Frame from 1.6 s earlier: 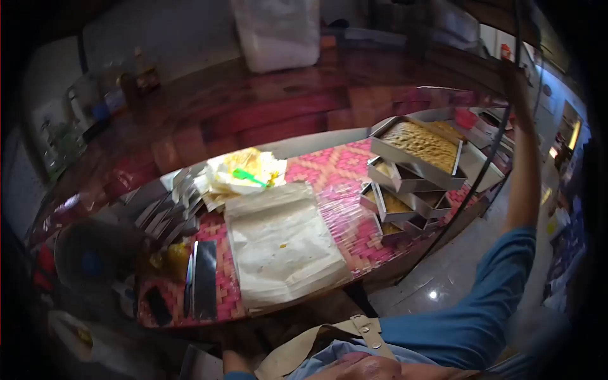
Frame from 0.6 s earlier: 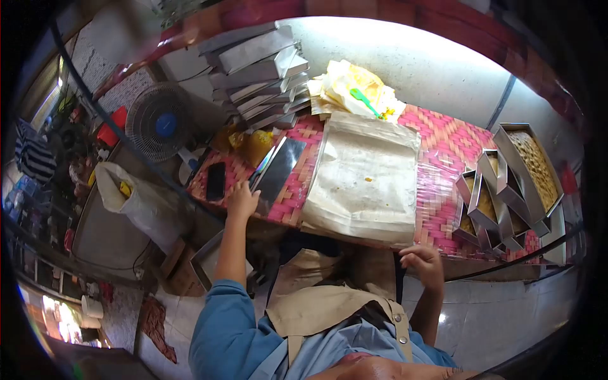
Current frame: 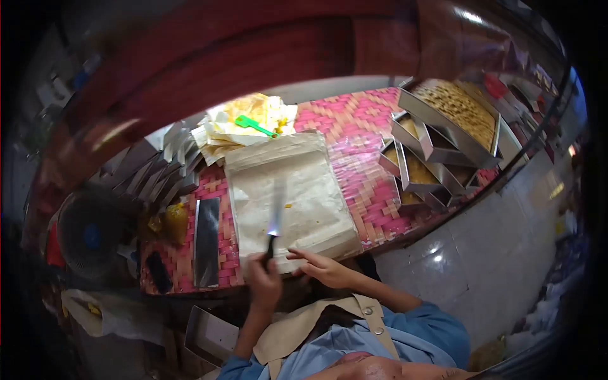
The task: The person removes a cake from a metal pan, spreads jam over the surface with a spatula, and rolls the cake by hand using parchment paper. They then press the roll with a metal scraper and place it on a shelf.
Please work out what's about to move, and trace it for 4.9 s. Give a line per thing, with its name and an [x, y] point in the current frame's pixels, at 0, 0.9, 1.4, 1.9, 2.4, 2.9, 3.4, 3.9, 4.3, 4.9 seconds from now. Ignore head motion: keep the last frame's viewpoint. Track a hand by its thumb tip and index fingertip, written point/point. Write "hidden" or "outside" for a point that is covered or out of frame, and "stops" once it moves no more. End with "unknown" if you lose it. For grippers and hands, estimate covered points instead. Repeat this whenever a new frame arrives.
black-handled knife: [275, 223] [398, 214] [424, 208] [425, 165] [421, 112] [409, 54] [326, 164] [357, 170] [369, 178] [299, 183]
square metal cake pan: [450, 122] [450, 122] [450, 122] [468, 111] [457, 103] [403, 111] [296, 208] [297, 222] stops
square yellow sponge cake: [458, 111] [458, 111] [458, 111] [467, 104] [459, 96] [402, 112] [292, 212] [292, 223] stops
left hand: [271, 260]/[262, 256] [280, 265]/[278, 257] [254, 261]/[247, 253] [253, 256]/[245, 248] [231, 284]/[223, 278] [262, 270]/[257, 266] [249, 273]/[238, 264] [152, 233]/[147, 227] [157, 232]/[150, 221] [215, 262]/[188, 255]
right hand: [301, 267]/[290, 256] [405, 230]/[415, 221] [426, 220]/[433, 220] [508, 122]/[516, 117] [495, 109]/[488, 91] [421, 57]/[425, 50] [330, 180]/[340, 176] [362, 198]/[367, 197] [379, 204]/[378, 204] [290, 218]/[297, 216]

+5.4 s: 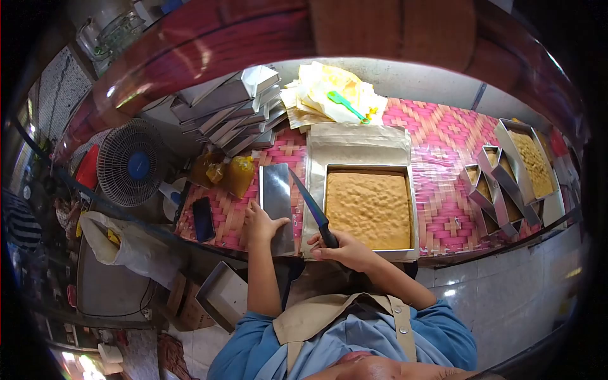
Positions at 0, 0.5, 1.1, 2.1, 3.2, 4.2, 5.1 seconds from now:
black-handled knife: [312, 206] [316, 215] [379, 192] [482, 208] [350, 246] [324, 210] [345, 160]
square metal cake pan: [369, 209] [369, 209] [369, 209] [369, 209] [368, 208] [370, 221] [370, 211]
flat metal scraper: [276, 207] [286, 205] [310, 182] [454, 222] stops
small plastic bag of yellow jam: [215, 174] [215, 174] [215, 174] [209, 163] [276, 189] stops
left hand: [286, 220]/[252, 205] [299, 212]/[263, 197] [309, 209]/[298, 205] [206, 170]/[198, 164] [321, 216]/[319, 206] [321, 242]/[321, 226] [327, 188]/[322, 193]
right hand: [314, 253]/[317, 249] [317, 258]/[313, 251] [340, 224]/[354, 217] [469, 228]/[474, 228] [375, 250]/[365, 246] [331, 205]/[327, 203] [359, 161]/[361, 149]

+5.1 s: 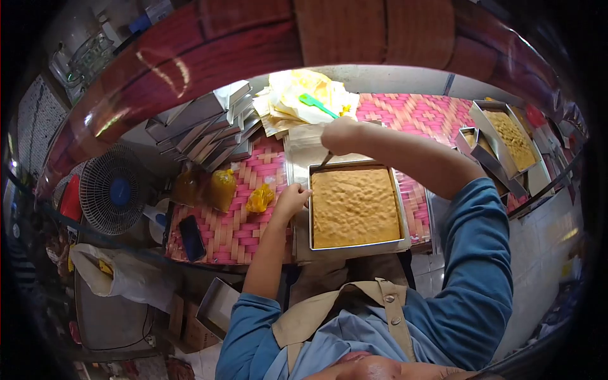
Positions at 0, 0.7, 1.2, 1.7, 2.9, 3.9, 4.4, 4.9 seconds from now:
black-handled knife: [325, 161] hidden hidden [410, 166] [402, 183] stops
square metal cake pan: [355, 207] [358, 208] [359, 208] [356, 206] [351, 203] [352, 198] [354, 166] [304, 125]
left hand: [310, 191]/[306, 197] [345, 161]/[342, 161] [346, 160]/[342, 161] [302, 177]/[298, 175] [298, 211]/[304, 210] [300, 220]/[294, 211] [304, 185]/[300, 179] [246, 152]/[247, 143]
right hand: [339, 160]/[339, 147] [392, 160]/[390, 152] [427, 220]/[428, 217] [415, 189]/[418, 184] [397, 201]/[393, 200] [405, 184]/[397, 187] [403, 178]/[399, 168] [373, 164]/[362, 141]

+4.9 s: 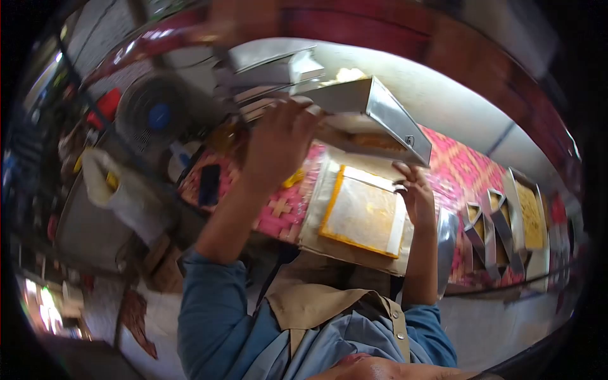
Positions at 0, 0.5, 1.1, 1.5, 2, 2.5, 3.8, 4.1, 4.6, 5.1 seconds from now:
square metal cake pan: [366, 122] [169, 278] [197, 263] [204, 263] stops
cake-stained parchment liner: [367, 211] [367, 211] [367, 211] [367, 211] [367, 211] [369, 209] [368, 206] [378, 194] [397, 166] [425, 123]
left hand: [311, 121]/[317, 113] [144, 260]/[141, 259] [182, 280]/[183, 285] [185, 277]/[179, 277] [305, 206]/[302, 194] [309, 195]/[319, 191] [315, 198]/[327, 193] stops
right hand: [406, 183]/[404, 161] [363, 262]/[349, 250] [362, 260]/[352, 248] [357, 240]/[355, 238] [336, 237]/[339, 236] [334, 236]/[336, 234] [360, 205]/[358, 206] [388, 172]/[384, 174] [406, 130]/[402, 134] [450, 65]/[455, 67]

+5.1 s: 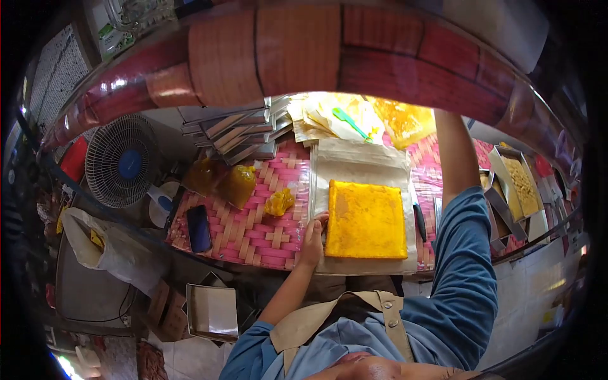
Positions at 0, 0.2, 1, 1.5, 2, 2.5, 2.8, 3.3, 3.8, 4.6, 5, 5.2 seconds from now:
small plastic bag of yellow jam: [279, 202] [279, 202] [298, 189] [387, 208] [394, 210] [383, 217] [382, 216] [388, 223] [386, 219] [382, 214] [375, 223] [377, 226]
cake-stained parchment liner: [404, 120] [398, 118] [361, 111] stops
left hand: [316, 223]/[326, 216] [323, 223]/[326, 223] [304, 177]/[296, 173] [390, 191]/[388, 188] [410, 221]/[410, 222] [415, 256]/[418, 252] [413, 263]/[417, 259] [396, 211]/[395, 209] [405, 208]/[403, 207] [417, 264]/[420, 261] [374, 206]/[374, 207] [374, 210]/[374, 208]
right hand: [421, 57]/[426, 59] [369, 57]/[377, 52] [353, 219]/[350, 206] [381, 198]/[378, 204] [391, 226]/[391, 219] [381, 240]/[386, 223] [378, 228]/[381, 220] [373, 226]/[376, 210] [389, 215]/[392, 214] [377, 216]/[381, 212] [383, 237]/[381, 233] [382, 240]/[380, 235]

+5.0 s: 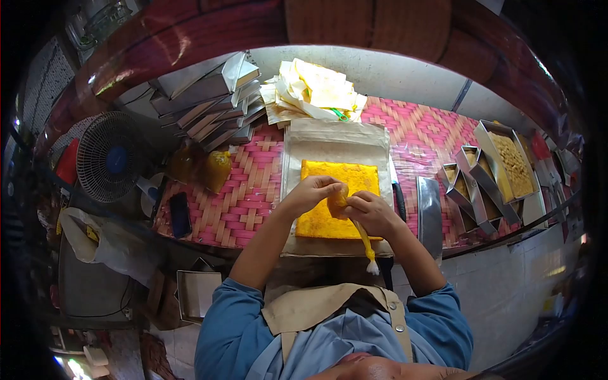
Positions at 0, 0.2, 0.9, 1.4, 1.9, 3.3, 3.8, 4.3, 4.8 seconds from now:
small plastic bag of yellow jam: [341, 202] [343, 205] [348, 195] [359, 190] [345, 200] [353, 190] [351, 194] [343, 199] [342, 199]
left hand: [337, 185]/[341, 185] [339, 189]/[341, 186] [348, 180]/[347, 177] [338, 168]/[333, 147] [334, 182]/[329, 162] [349, 183]/[354, 172] [359, 197]/[358, 194] [358, 217]/[358, 213] [358, 220]/[356, 214]
right hand: [350, 217]/[347, 213] [349, 220]/[346, 214] [346, 186]/[342, 186] [379, 160]/[371, 179] [370, 162]/[364, 177] [348, 185]/[346, 182] [353, 194]/[353, 187] [349, 202]/[349, 192] [347, 198]/[346, 190]

